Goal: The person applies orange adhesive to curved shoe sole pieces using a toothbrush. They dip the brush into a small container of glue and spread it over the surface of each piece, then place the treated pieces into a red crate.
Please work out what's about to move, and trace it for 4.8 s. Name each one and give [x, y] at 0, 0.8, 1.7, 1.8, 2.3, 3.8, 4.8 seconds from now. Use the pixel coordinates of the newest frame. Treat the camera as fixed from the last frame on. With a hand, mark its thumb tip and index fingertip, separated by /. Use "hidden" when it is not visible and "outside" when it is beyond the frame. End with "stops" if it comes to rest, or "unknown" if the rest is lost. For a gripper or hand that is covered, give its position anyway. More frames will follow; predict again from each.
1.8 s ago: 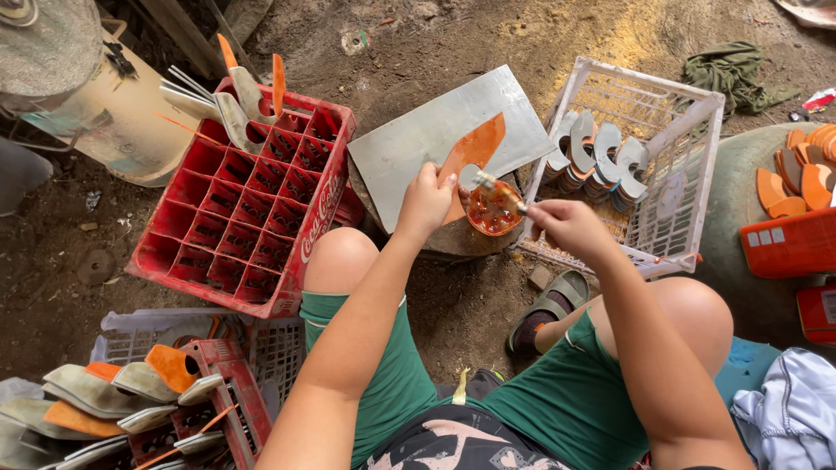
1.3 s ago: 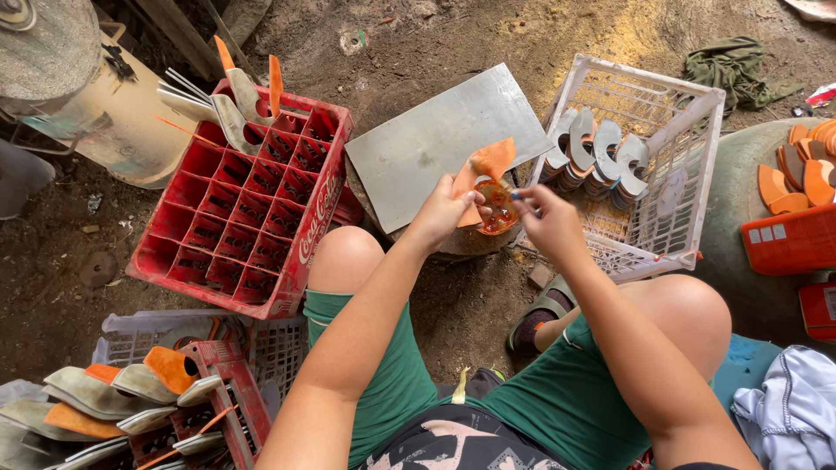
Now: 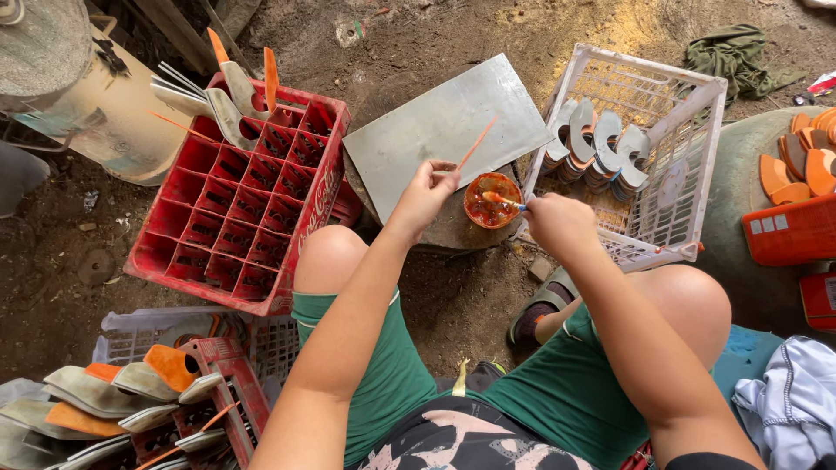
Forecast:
curved orange sole piece: [475, 145] [480, 159] [471, 167] [468, 164] [475, 162] [471, 166] [492, 164]
blue and white toothbrush: [517, 205] [516, 197] [531, 182] [529, 199] [527, 191] [517, 215] [545, 161]
left hand: [455, 172]/[452, 167] [455, 203]/[462, 179] [453, 209]/[454, 186] [450, 210]/[451, 184] [452, 207]/[456, 183] [448, 210]/[452, 183] [456, 206]/[466, 179]
right hand: [525, 217]/[534, 216] [528, 205]/[530, 196] [541, 197]/[543, 193] [536, 209]/[542, 206] [532, 206]/[537, 195] [524, 222]/[532, 219] [536, 190]/[539, 181]

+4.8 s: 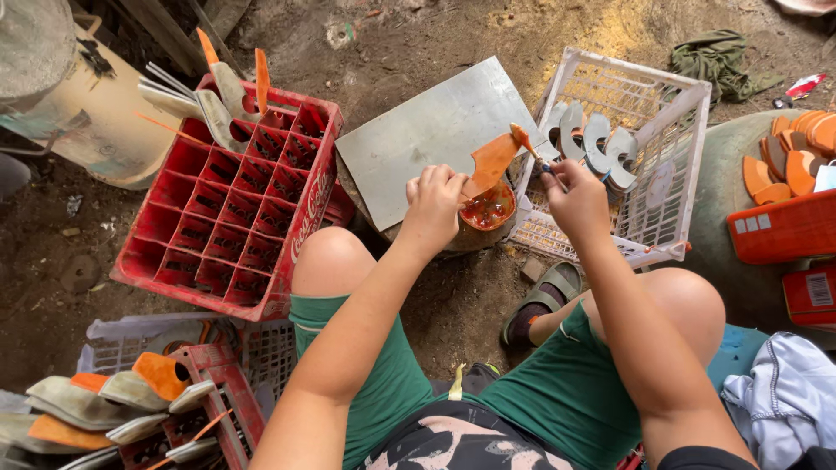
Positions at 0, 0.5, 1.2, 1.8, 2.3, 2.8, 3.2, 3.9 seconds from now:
curved orange sole piece: [487, 164] [476, 159] [472, 157] [476, 157] [481, 161] [485, 137] [504, 144] [500, 208]
blue and white toothbrush: [539, 162] [519, 184] [503, 194] [525, 167] [555, 148] [546, 145] [568, 136] [530, 156]
left hand: [452, 207]/[461, 181] [454, 208]/[457, 178] [453, 200]/[446, 160] [454, 198]/[445, 159] [469, 199]/[454, 162] [473, 164]/[436, 145] [449, 171]/[420, 121] [457, 202]/[479, 182]
right hand: [531, 191]/[534, 182] [530, 194]/[534, 187] [512, 209]/[513, 196] [518, 197]/[518, 188] [550, 161]/[549, 159] [521, 172]/[514, 180] [553, 160]/[546, 169] [527, 183]/[528, 198]

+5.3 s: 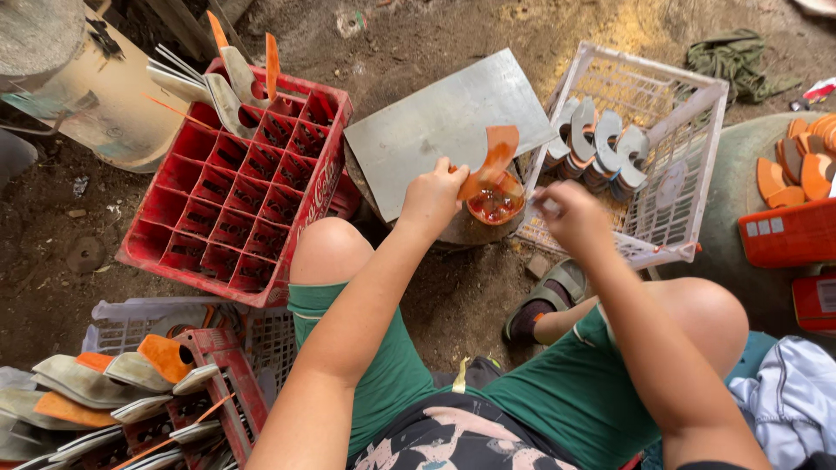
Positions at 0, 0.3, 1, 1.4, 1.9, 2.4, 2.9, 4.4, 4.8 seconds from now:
curved orange sole piece: [491, 163] [490, 166] [496, 185] [494, 185] [486, 177] [484, 179] [481, 177] [477, 174] [483, 178]
blue and white toothbrush: [530, 195] [535, 182] [540, 181] [541, 181] [541, 175] [541, 175] [545, 160] [517, 201] [535, 179]
left hand: [454, 206]/[463, 176] [453, 207]/[462, 177] [455, 216]/[471, 188] [452, 215]/[468, 188] [450, 209]/[463, 183] [444, 208]/[459, 184] [446, 208]/[453, 187] [436, 204]/[446, 183] [440, 204]/[453, 180]
right hand: [532, 207]/[537, 203] [541, 199]/[547, 194] [540, 190]/[547, 184] [541, 189]/[547, 180] [551, 186]/[558, 175] [547, 190]/[550, 185] [554, 180]/[558, 180] [526, 206]/[532, 205] [553, 189]/[555, 180]

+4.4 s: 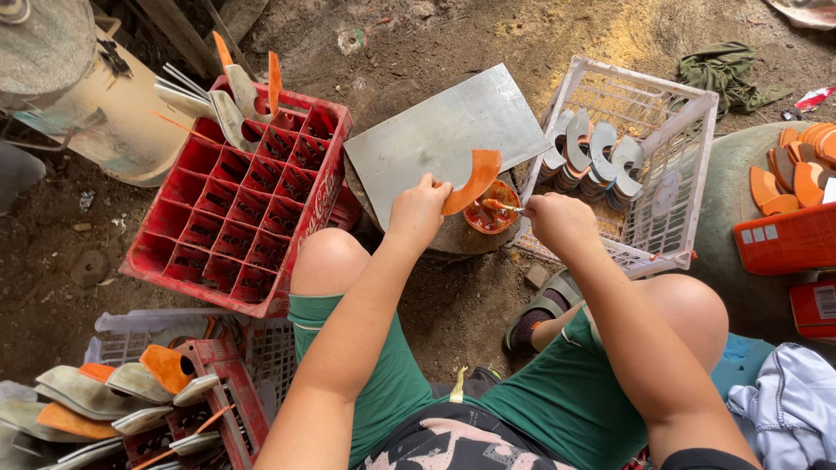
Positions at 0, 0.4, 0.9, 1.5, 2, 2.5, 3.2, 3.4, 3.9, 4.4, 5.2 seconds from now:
curved orange sole piece: [475, 183] [481, 186] [478, 186] [482, 194] [450, 184] [449, 206] [473, 204] [472, 209] [475, 200] [463, 200] [471, 204]
blue and white toothbrush: [515, 209] [532, 187] [522, 195] [525, 183] [519, 193] [531, 194] [520, 202] [506, 215] [511, 209] [518, 189] [527, 175]
left hand: [436, 212]/[446, 191] [440, 213]/[452, 189] [441, 216]/[453, 190] [442, 217]/[455, 191] [449, 208]/[453, 192] [436, 221]/[463, 215] [456, 217]/[481, 217] [459, 219]/[482, 217] stops
right hand: [524, 213]/[530, 213] [549, 196]/[552, 188] [537, 203]/[541, 201] [534, 195]/[534, 191] [533, 202]/[536, 199] [548, 202]/[547, 201] [535, 211]/[528, 202] [524, 217]/[522, 208] [519, 219]/[518, 214] [522, 209]/[521, 205] [534, 201]/[530, 195]

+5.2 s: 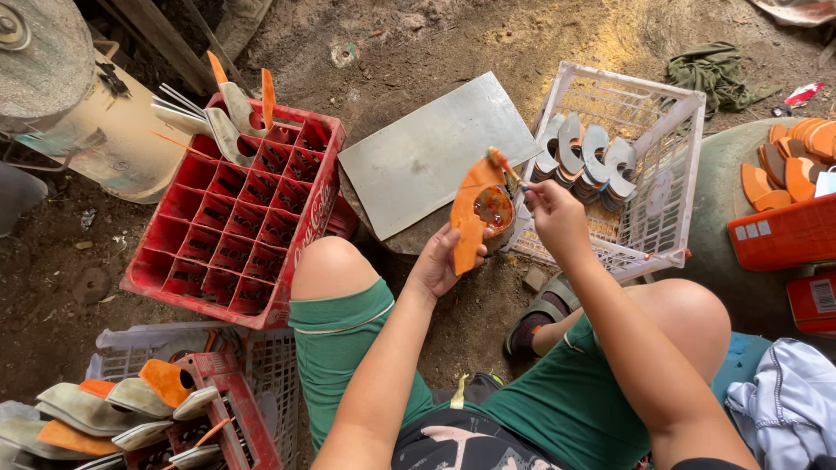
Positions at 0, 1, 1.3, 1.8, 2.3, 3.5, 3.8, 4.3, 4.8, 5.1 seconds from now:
curved orange sole piece: [465, 211] [455, 212] [461, 214] [451, 207] [444, 211] [205, 79] hidden hidden hidden hidden
blue and white toothbrush: [520, 181] [513, 190] [515, 193] [516, 202] [521, 197] [504, 199] [510, 196] [509, 201] [472, 137] [472, 137]
left hand: [455, 233]/[474, 220] [439, 226]/[469, 225] [441, 224]/[470, 225] [434, 224]/[463, 219] [430, 228]/[454, 222] [218, 123]/[227, 111] [223, 135]/[247, 118] [262, 131]/[264, 121] [241, 125]/[236, 108] [247, 125]/[247, 99]
right hand: [527, 207]/[524, 201] [529, 213]/[517, 200] [527, 212]/[519, 204] [523, 204]/[523, 203] [531, 200]/[530, 201] [530, 200]/[542, 196] [533, 203]/[543, 198] [527, 201]/[541, 199] [476, 161]/[487, 143] [352, 142]/[358, 129]

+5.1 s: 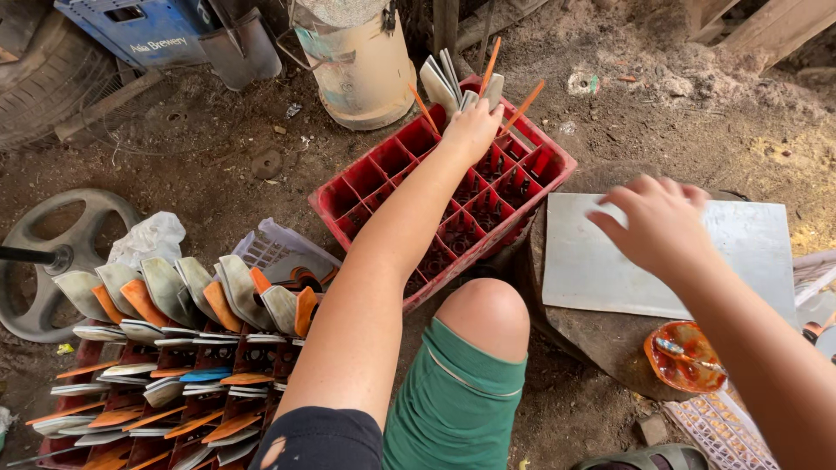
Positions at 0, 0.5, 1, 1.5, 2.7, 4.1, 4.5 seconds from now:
stack of curved gray sole pieces: outside outside outside outside [770, 359] [783, 373] [835, 381]
left hand: [483, 127]/[499, 103] [494, 100]/[504, 63] [611, 151]/[635, 102] [679, 238]/[698, 209] [693, 255]/[723, 233] stops
right hand: [591, 217]/[603, 205] [530, 125]/[532, 119] [807, 186]/[812, 178] [763, 303]/[770, 295] [738, 339]/[728, 354] [751, 371]/[763, 391] [774, 384]/[805, 396]

